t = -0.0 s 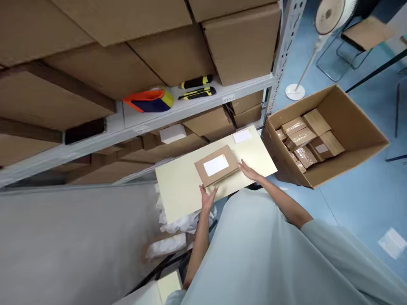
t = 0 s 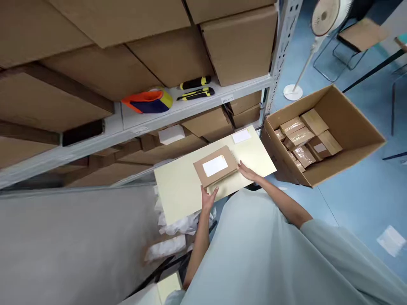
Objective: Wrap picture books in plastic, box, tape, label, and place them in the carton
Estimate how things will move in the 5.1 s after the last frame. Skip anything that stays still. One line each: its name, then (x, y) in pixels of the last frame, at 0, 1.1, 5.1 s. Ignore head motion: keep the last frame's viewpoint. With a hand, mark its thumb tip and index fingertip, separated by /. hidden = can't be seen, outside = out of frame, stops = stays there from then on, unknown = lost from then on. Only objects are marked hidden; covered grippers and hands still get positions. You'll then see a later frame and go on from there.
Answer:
small taped cardboard box: (216, 166) (250, 170) (281, 140)
right hand: (236, 165)/(239, 160) (269, 172)/(268, 161) (285, 146)/(284, 150)

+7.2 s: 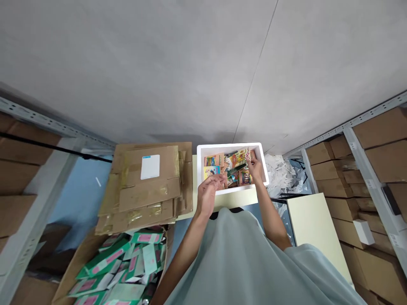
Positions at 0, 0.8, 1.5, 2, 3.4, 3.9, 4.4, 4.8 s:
yellow picture book with blue back: (239, 158) (365, 272) outside outside outside outside outside outside
left hand: (218, 181)/(218, 185) (309, 240)/(303, 240) (382, 302)/(377, 301) (392, 268)/(384, 267) (394, 275)/(388, 270) (394, 279)/(393, 277) (397, 288)/(393, 284) (392, 284)/(385, 264)
right hand: (247, 159)/(247, 163) (342, 259)/(327, 258) outside outside/(397, 294) (397, 275)/(392, 272) (391, 277)/(389, 276) (395, 287)/(391, 284) (392, 283)/(385, 279)

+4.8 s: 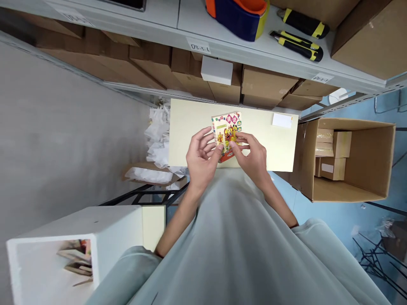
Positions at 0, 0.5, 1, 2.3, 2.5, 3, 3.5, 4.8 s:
yellow picture book with blue back: (227, 136) (218, 137) (186, 123) (197, 125) (208, 124) (209, 139) (206, 125) (199, 136)
left hand: (226, 146)/(212, 128) (191, 140)/(201, 132) (167, 134)/(177, 127) (182, 138)/(190, 134) (204, 154)/(208, 146) (186, 146)/(196, 139) (196, 149)/(200, 141) (173, 142)/(181, 142)
right hand: (229, 142)/(232, 136) (221, 135)/(221, 130) (196, 136)/(206, 125) (196, 145)/(200, 130) (192, 143)/(202, 133) (208, 143)/(211, 139) (185, 150)/(197, 134) (215, 142)/(215, 134)

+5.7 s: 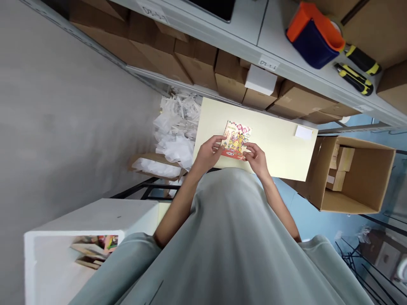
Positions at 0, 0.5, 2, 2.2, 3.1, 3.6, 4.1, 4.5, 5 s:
yellow picture book with blue back: (235, 140) (214, 117) stops
long translucent plastic sheet: hidden hidden (170, 150) (170, 150) (149, 152) (184, 139) (248, 144) (256, 143) (258, 143)
squarish translucent plastic sheet: hidden hidden (161, 152) (170, 153) (136, 154) (175, 148) (241, 147) (247, 147) (248, 144)
right hand: (242, 152)/(243, 146) (220, 123)/(221, 122) (169, 158)/(172, 159) (170, 159)/(172, 158) (148, 154)/(160, 149) (178, 143)/(181, 138) (253, 142)/(254, 150) (267, 144)/(268, 152) (268, 147)/(269, 145)

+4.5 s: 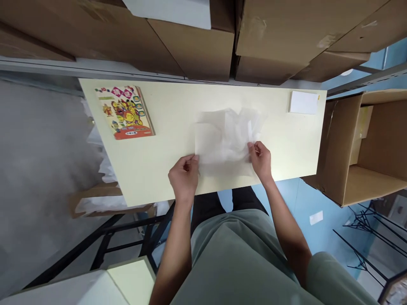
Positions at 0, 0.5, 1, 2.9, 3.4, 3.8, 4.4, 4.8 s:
long translucent plastic sheet: (232, 140) (235, 140) (230, 139) (206, 157) (234, 145) (219, 150) (224, 143) (232, 145)
squarish translucent plastic sheet: (221, 149) (221, 143) (209, 148) (106, 175) stops
left hand: (196, 157)/(196, 157) (190, 157)/(192, 158) (177, 157)/(171, 150) unknown
right hand: (249, 141)/(255, 154) (252, 147)/(255, 140) (242, 143)/(245, 123) (211, 164)/(209, 149) (248, 147)/(245, 136) (260, 141)/(267, 127) (269, 140)/(269, 147) (273, 145)/(276, 147)

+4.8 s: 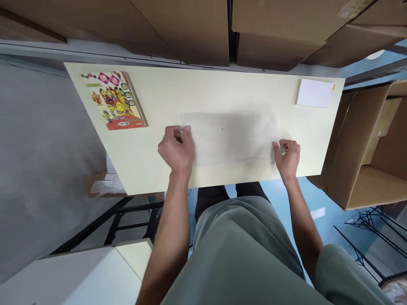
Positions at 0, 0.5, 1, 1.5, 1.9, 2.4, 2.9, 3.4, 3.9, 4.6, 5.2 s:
yellow picture book with blue back: (115, 101) (115, 101) (115, 101) (115, 101) (115, 101) (115, 101) (106, 110) (251, 144) (255, 136) (255, 136) (238, 142)
long translucent plastic sheet: (229, 140) (224, 136) (227, 137) (226, 138) (226, 138) (226, 138) (226, 138) (226, 138) (226, 138) (224, 139) (212, 138)
left hand: (186, 129)/(183, 132) (178, 123)/(178, 127) (183, 125)/(170, 121) (225, 143)/(215, 121) (222, 143)/(215, 122) (155, 134)/(157, 119) (98, 121)/(104, 134) (241, 154)/(239, 152) (243, 146)/(241, 141) (246, 147)/(243, 135) (235, 144)/(231, 140)
right hand: (275, 142)/(278, 145) (277, 120)/(275, 126) (274, 123)/(277, 121) (233, 137)/(238, 119) (209, 120)/(203, 113) (184, 120)/(182, 103) (130, 127)/(137, 121) (261, 149)/(259, 148) (273, 141)/(271, 139) (274, 135)/(269, 135) (248, 152)/(253, 128)

